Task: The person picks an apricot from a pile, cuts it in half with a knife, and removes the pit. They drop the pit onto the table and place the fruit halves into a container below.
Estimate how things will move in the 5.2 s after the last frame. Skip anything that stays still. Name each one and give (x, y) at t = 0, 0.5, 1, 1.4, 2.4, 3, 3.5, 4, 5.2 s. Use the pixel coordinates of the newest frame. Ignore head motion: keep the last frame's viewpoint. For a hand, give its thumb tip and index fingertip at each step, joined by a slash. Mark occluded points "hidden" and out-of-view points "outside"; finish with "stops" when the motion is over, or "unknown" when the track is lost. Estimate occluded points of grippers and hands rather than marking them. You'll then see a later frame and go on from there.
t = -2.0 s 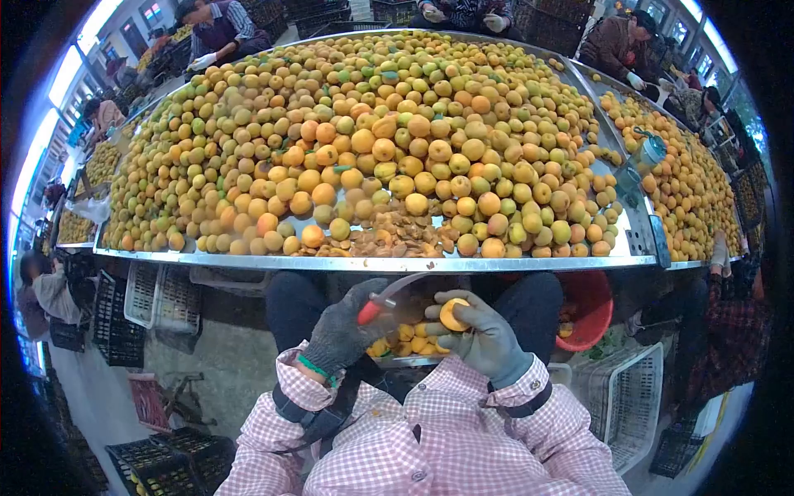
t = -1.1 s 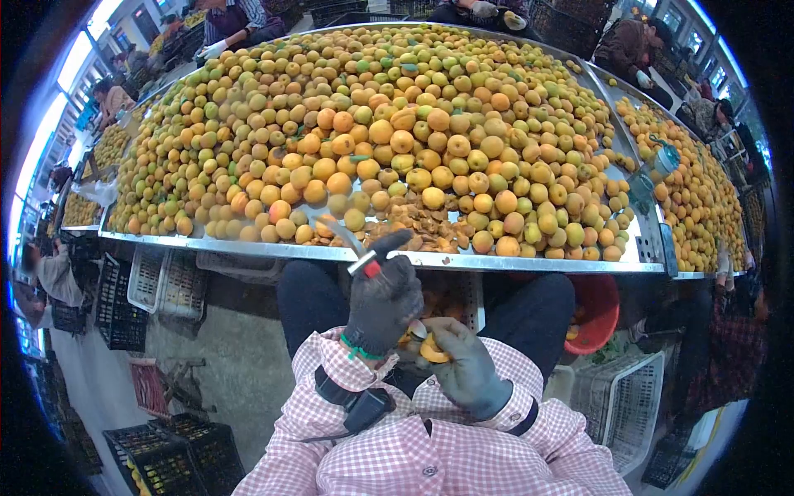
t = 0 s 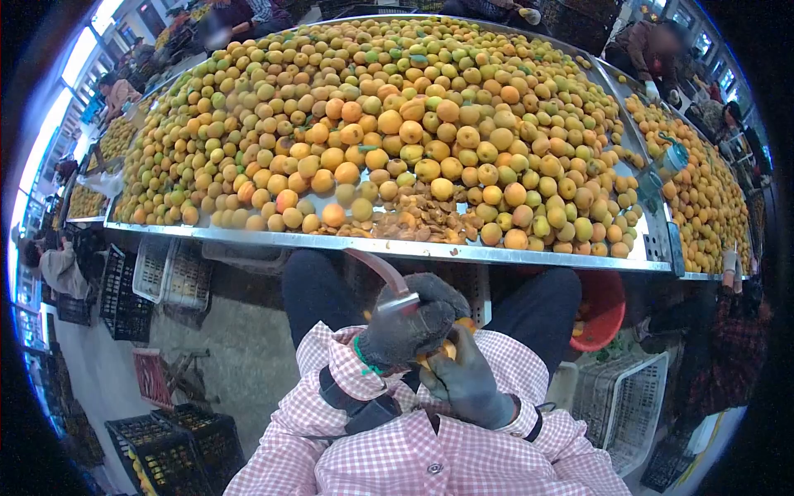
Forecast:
red-handled curved knife: (397, 295) (368, 255) (315, 198) (329, 242) (450, 294) (457, 325) (455, 319) (458, 304) (444, 339)
orange-yellow apricot: (440, 352) (446, 327) (432, 266) hidden hidden hidden hidden hidden hidden
orange-yellow apricot: (427, 170) (427, 170) (427, 170) (427, 170) (473, 298) (493, 337) (478, 339) (482, 321) (494, 327)
left hand: (446, 311)/(454, 311) (408, 252)/(423, 256) (354, 196)/(359, 184) (359, 239)/(363, 247) (449, 315)/(447, 288) (450, 342)/(444, 319) (442, 347)/(439, 318) (450, 334)/(445, 305) (443, 358)/(444, 328)
right hand: (428, 360)/(430, 333) (423, 336)/(427, 309) (428, 246)/(418, 258) (429, 233)/(428, 218) (456, 294)/(455, 287) (471, 361)/(474, 317) (450, 357)/(466, 317) (463, 342)/(464, 304) (466, 360)/(485, 303)

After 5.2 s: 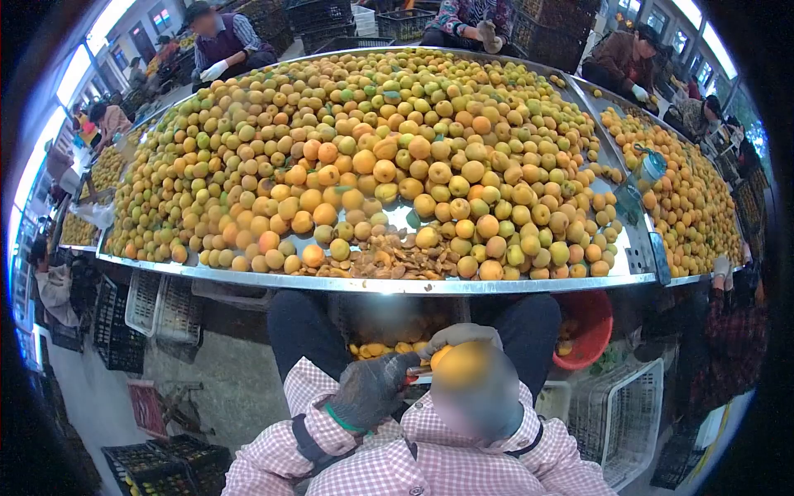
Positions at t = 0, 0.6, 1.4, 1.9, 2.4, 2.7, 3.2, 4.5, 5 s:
red-handled curved knife: (417, 372) (413, 342) (423, 325) (411, 321) (407, 326) (401, 328) (423, 354) (371, 302) (389, 316)
orange-yellow apricot: (454, 362) (469, 322) (449, 313) (433, 306) (423, 312) (424, 314) (430, 361) (419, 351) (405, 355)
left hand: (417, 390)/(416, 362) (408, 355)/(405, 333) (408, 351)/(406, 330) (401, 345)/(395, 324) (395, 348)/(392, 327) (387, 347)/(386, 330) (429, 381)/(419, 328) (411, 342)/(404, 321) (404, 337)/(404, 323)
right hand: (430, 393)/(448, 339) (470, 342)/(461, 291) (450, 320)/(441, 295) (431, 314)/(422, 293) (434, 312)/(415, 297) (440, 304)/(424, 296) (430, 338)/(422, 336) (433, 331)/(425, 337) (404, 367)/(399, 328)

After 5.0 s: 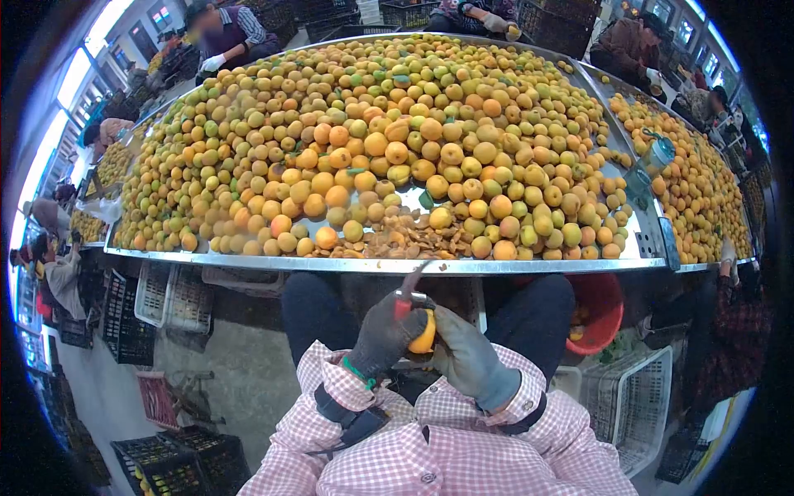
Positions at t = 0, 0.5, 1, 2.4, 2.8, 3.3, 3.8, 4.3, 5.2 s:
red-handled curved knife: (406, 294) (429, 338) (363, 290) (352, 300) (352, 312) (351, 305) (337, 309) (330, 314) (356, 306)
orange-yellow apricot: (423, 332) (431, 366) (423, 375) (445, 359) (439, 368) (437, 358) (432, 365) stops
left hand: (421, 315)/(420, 301) (430, 352)/(426, 310) (404, 310)/(415, 305) (398, 302)/(398, 289) (400, 325)/(393, 305) (376, 292)/(391, 316) (355, 297)/(365, 317) (348, 312)/(362, 298) (389, 290)/(404, 296)
right hand: (422, 345)/(416, 306) (437, 343)/(423, 332) (424, 348)/(396, 350) (429, 366)/(431, 333) (424, 378)/(426, 345) (419, 372)/(426, 338) (418, 375)/(422, 341) (422, 371)/(427, 338) (420, 369)/(426, 338)

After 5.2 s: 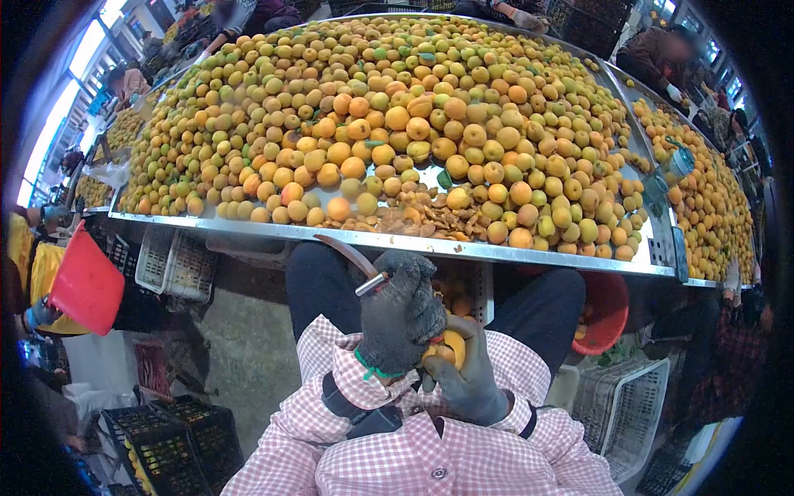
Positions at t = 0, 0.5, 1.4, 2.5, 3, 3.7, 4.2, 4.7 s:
red-handled curved knife: (370, 279) (373, 218) (299, 241) (411, 248) (443, 290) (464, 320) (470, 305) (441, 249)
orange-yellow apricot: (445, 350) (453, 303) (446, 252) hidden hidden hidden hidden hidden
greenish-yellow apricot: hidden hidden hidden (432, 259) (483, 310) (478, 336) (482, 316) (533, 295)
left hand: (408, 265)/(423, 273) (406, 205)/(416, 213) (315, 228)/(321, 232) (412, 261)/(407, 252) (453, 324)/(447, 304) (445, 335)/(443, 309) (463, 334)/(461, 305) (460, 287)/(453, 266)
right hand: (431, 352)/(440, 320) (428, 309)/(449, 277) (438, 236)/(437, 238) (415, 265)/(413, 238) (481, 314)/(473, 287) (452, 342)/(466, 318) (461, 324)/(474, 303) (513, 309)/(527, 277)

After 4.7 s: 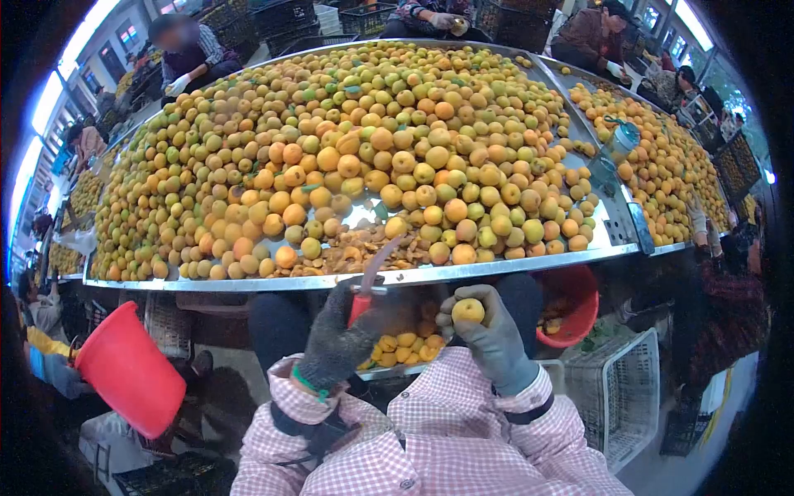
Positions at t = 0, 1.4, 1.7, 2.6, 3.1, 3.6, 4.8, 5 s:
red-handled curved knife: (366, 288) (412, 367) (399, 357) (404, 352) (417, 337) (409, 332) (397, 319) (392, 325)
greenish-yellow apricot: (468, 312) (448, 345) (458, 350) (448, 338) (442, 328) (433, 320) (414, 306) (412, 307)
left hand: (389, 319)/(381, 301) (415, 378)/(397, 358) (413, 385)/(404, 346) (425, 372)/(421, 343) (426, 363)/(410, 345) (412, 354)/(399, 333) (390, 338)/(381, 327) (398, 338)/(387, 327)
right hand: (449, 330)/(460, 297) (431, 371)/(432, 333) (442, 374)/(435, 338) (434, 363)/(420, 321) (434, 348)/(426, 308) (422, 338)/(422, 293) (408, 312)/(409, 290) (403, 312)/(408, 301)

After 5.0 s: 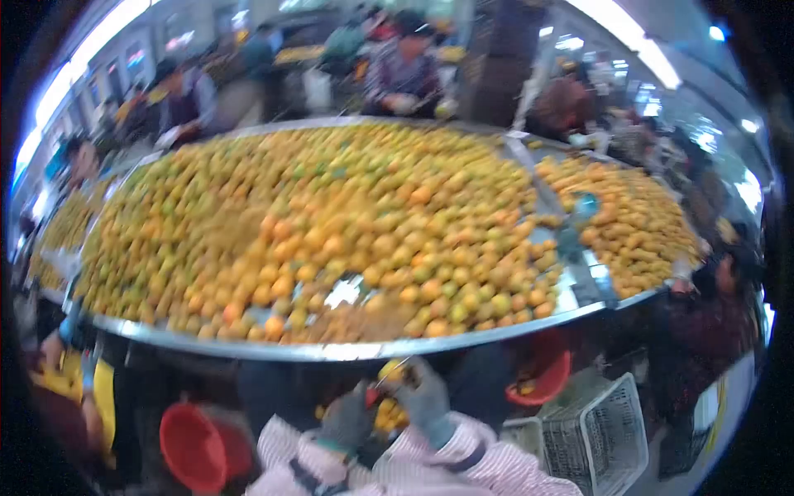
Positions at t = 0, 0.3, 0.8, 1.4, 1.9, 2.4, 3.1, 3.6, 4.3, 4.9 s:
red-handled curved knife: (375, 389) (369, 375) (354, 388) (382, 406) (402, 432) (380, 420) (388, 395) (382, 404) (341, 367) (328, 356)
greenish-yellow apricot: (393, 373) (387, 364) (379, 377) (403, 410) (400, 411) (397, 413) (395, 401) (402, 398) (374, 389) (384, 419)
left hand: (381, 400)/(370, 391) (370, 391)/(367, 375) (364, 390)/(359, 380) (399, 426)/(383, 382) (404, 447)/(411, 408) (410, 427)/(401, 395) (408, 416)/(398, 378) (408, 406)/(398, 385) (378, 382)/(375, 373) (364, 367)/(363, 371)
right hand: (386, 377)/(390, 369) (385, 367)/(380, 360) (369, 383)/(374, 364) (391, 402)/(383, 395) (385, 406)/(385, 409) (383, 408)/(390, 396) (405, 367)/(380, 381) (388, 387)/(391, 382) (383, 375)/(369, 378) (381, 407)/(366, 413)

